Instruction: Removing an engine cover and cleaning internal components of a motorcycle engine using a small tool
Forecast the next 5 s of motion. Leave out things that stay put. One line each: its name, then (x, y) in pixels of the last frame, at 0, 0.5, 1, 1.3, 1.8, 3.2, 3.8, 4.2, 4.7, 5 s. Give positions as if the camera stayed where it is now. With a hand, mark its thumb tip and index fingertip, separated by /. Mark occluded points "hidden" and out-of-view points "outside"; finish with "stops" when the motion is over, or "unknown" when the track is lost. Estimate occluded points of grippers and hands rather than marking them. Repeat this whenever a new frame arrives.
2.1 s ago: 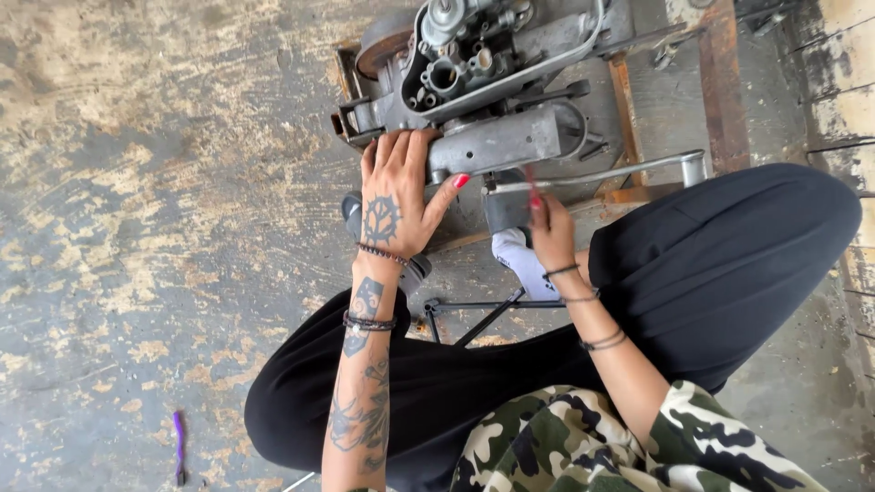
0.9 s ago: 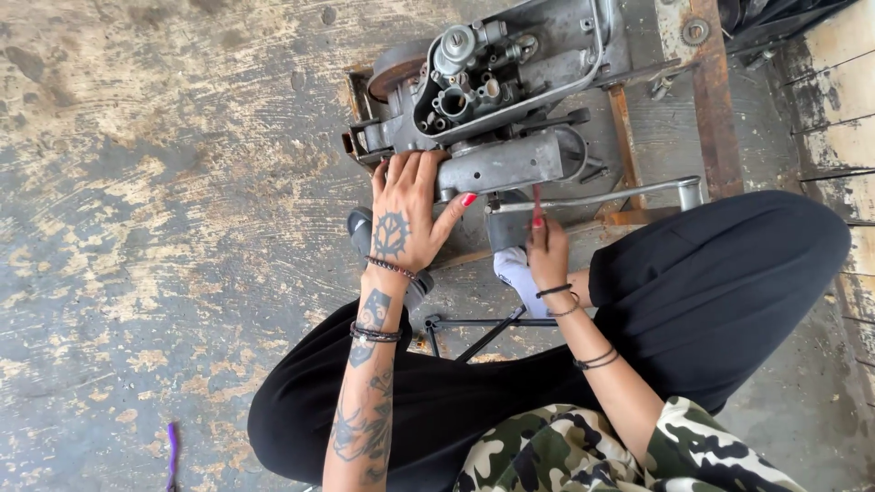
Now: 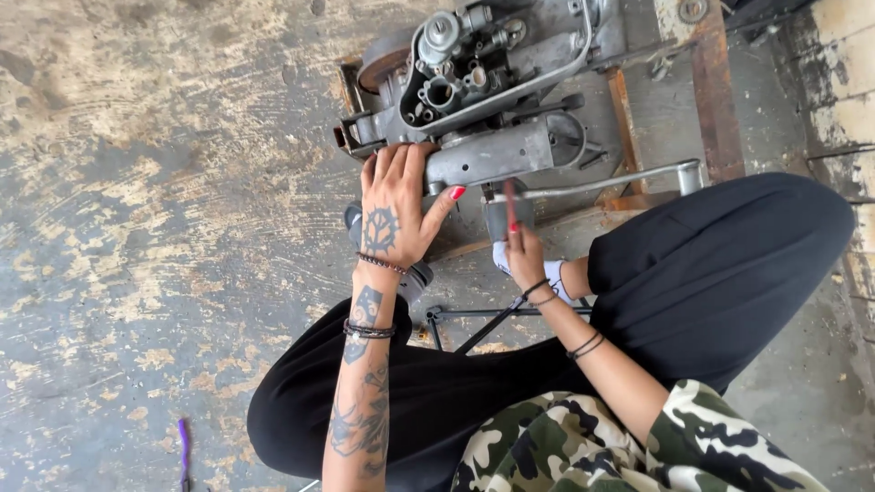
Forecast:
small red cleaning brush: (513, 219) (467, 238) (458, 225) (463, 222) (444, 230) (493, 216) (486, 227) (493, 212) (511, 237) (451, 245)
right hand: (511, 232)/(503, 240) (473, 247)/(471, 260) (459, 231)/(457, 249) (457, 222)/(461, 244) (439, 222)/(444, 250) (500, 225)/(500, 228) (499, 235)/(502, 239) (505, 215)/(506, 212) (504, 244)/(500, 240) (449, 239)/(442, 248)

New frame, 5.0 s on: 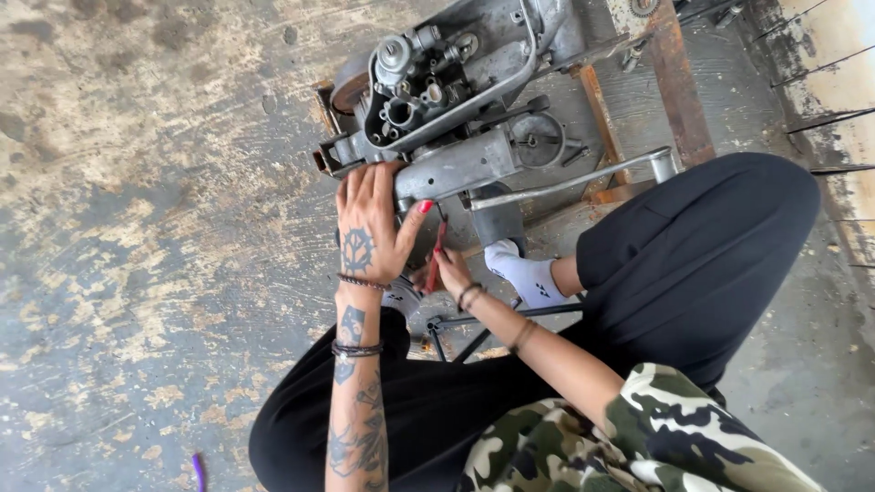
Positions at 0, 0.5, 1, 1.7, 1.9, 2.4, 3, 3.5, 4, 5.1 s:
small red cleaning brush: (436, 254) (455, 224) (448, 234) (460, 216) (445, 224) (442, 244) (487, 237) (476, 253) (483, 234) (507, 209)
right hand: (434, 248)/(428, 258) (460, 212)/(450, 217) (457, 216)/(448, 218) (462, 212)/(451, 214) (449, 219)/(440, 220) (446, 236)/(434, 243) (493, 246)/(492, 256) (484, 261)/(485, 271) (490, 242)/(486, 258) (517, 223)/(510, 213)

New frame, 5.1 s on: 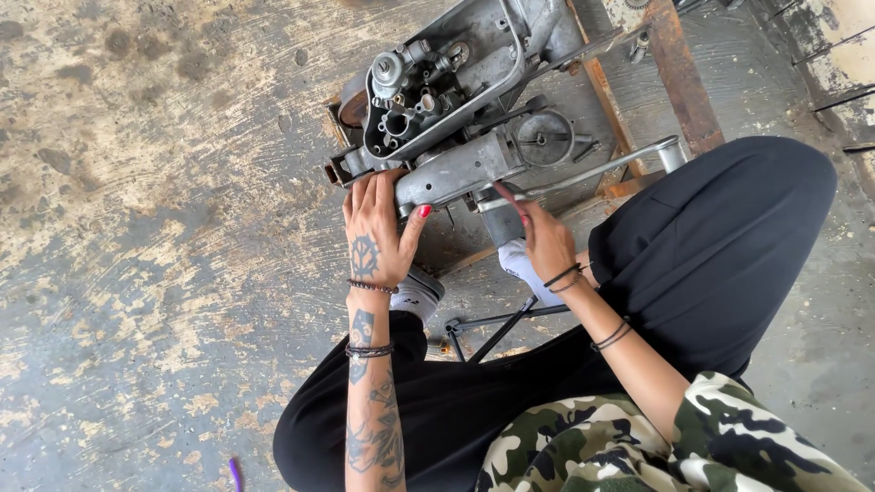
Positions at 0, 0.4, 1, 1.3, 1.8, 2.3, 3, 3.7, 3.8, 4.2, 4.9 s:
small red cleaning brush: (517, 206) (515, 207) (504, 212) (467, 226) (482, 234) (473, 228) (497, 215) (500, 205) (476, 221) (501, 211) (470, 227)
right hand: (527, 220)/(520, 210) (522, 220)/(517, 208) (513, 220)/(504, 213) (472, 238)/(468, 228) (488, 249)/(483, 239) (486, 238)/(484, 227) (495, 221)/(489, 222) (497, 214)/(495, 239) (486, 223)/(485, 249) (505, 213)/(498, 240) (485, 205)/(475, 229)

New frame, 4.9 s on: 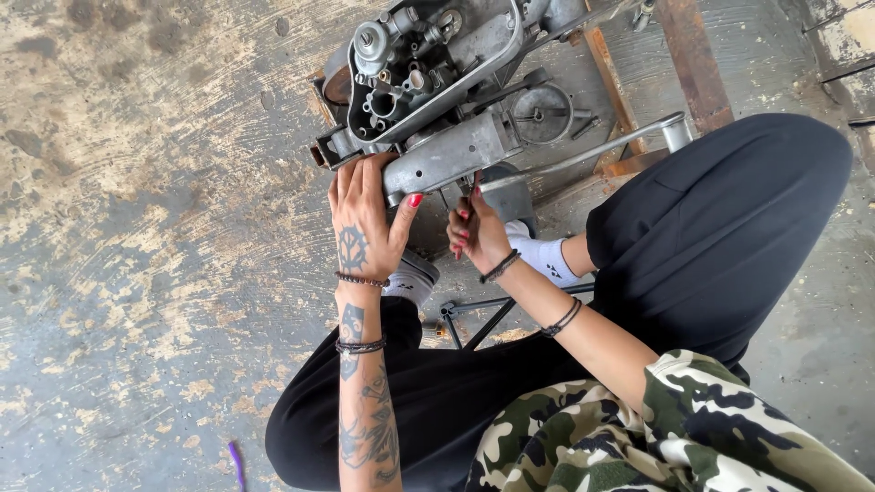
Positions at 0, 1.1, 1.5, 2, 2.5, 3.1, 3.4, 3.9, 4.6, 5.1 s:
small red cleaning brush: (463, 212) (483, 212) (484, 211) (476, 214) (481, 203) (534, 160) (532, 159) (528, 158) (524, 155) (521, 166)
left hand: (419, 195)/(397, 158) (417, 198)/(395, 162) (418, 193)/(396, 158) (416, 197)/(396, 159) (417, 196)/(395, 158) (417, 197)/(390, 164) (418, 197)/(390, 164) (424, 189)/(387, 156) (430, 173)/(366, 111) (432, 168)/(362, 110)
right hand: (479, 189)/(468, 213) (485, 199)/(472, 206) (485, 202)/(468, 198) (479, 204)/(461, 204) (486, 207)/(474, 209) (540, 161)/(540, 160) (538, 161)/(540, 161) (532, 163)/(534, 162) (539, 158)/(539, 157) (538, 173)/(541, 171)

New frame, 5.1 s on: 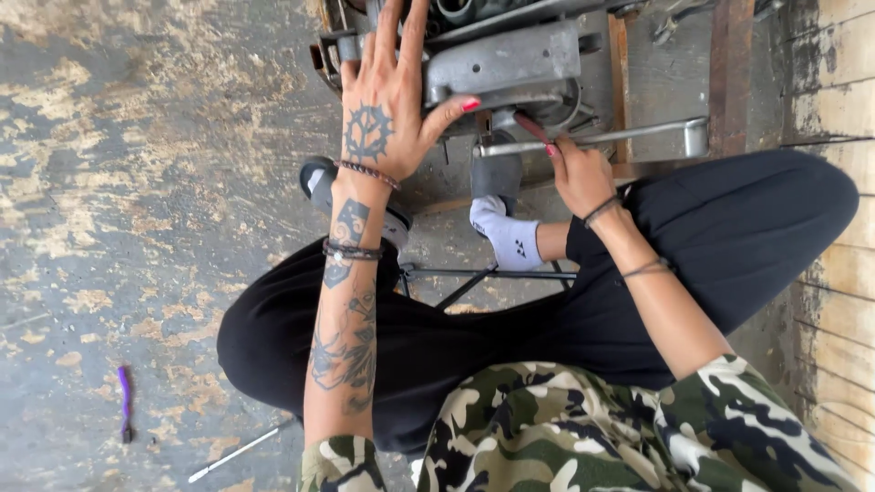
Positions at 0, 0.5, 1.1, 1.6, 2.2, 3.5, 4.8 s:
small red cleaning brush: (541, 137) (556, 140) (502, 154) (495, 178) (485, 143) (422, 149) (420, 154)
gray metal motorcycle engine: (492, 27) (490, 30) (499, 22) (528, 17) (540, 14) (537, 17) (531, 25)
left hand: (482, 99)/outside (487, 106)/(425, 0) (472, 105)/outside (479, 102)/outside stops
right hand: (557, 148)/(558, 149) (560, 153)/(563, 171) (498, 171)/(490, 178) (511, 192)/(485, 212) (488, 153)/(465, 161) (425, 169)/(414, 184) (426, 166)/(417, 190)

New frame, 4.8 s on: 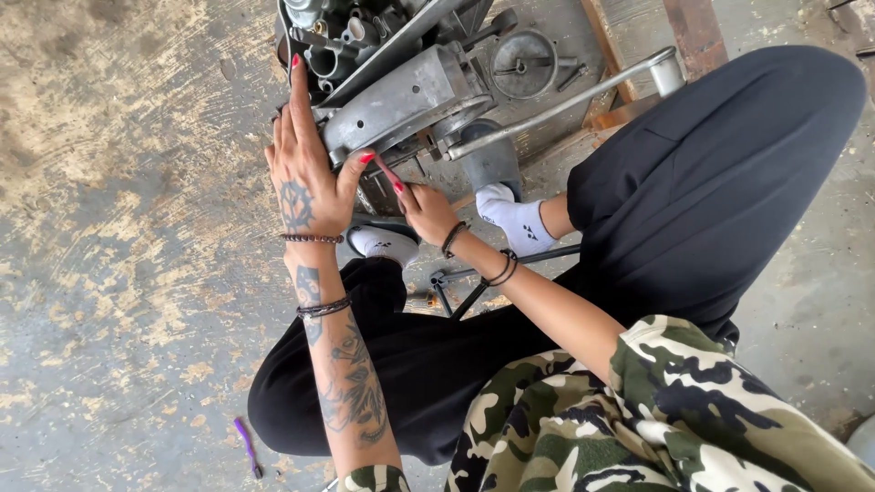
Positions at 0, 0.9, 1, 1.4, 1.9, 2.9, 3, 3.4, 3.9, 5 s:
small red cleaning brush: (391, 178) (402, 186) (406, 196) (403, 181) (417, 181) (416, 177) (421, 176) (420, 173) (422, 169) (424, 179)
right hand: (399, 187)/(402, 210) (405, 193)/(405, 230) (411, 206)/(411, 239) (412, 188)/(411, 220) (421, 195)/(417, 218) (423, 185)/(423, 213) (427, 183)/(429, 210) (432, 183)/(435, 198) (432, 178)/(434, 193) (435, 188)/(444, 215)

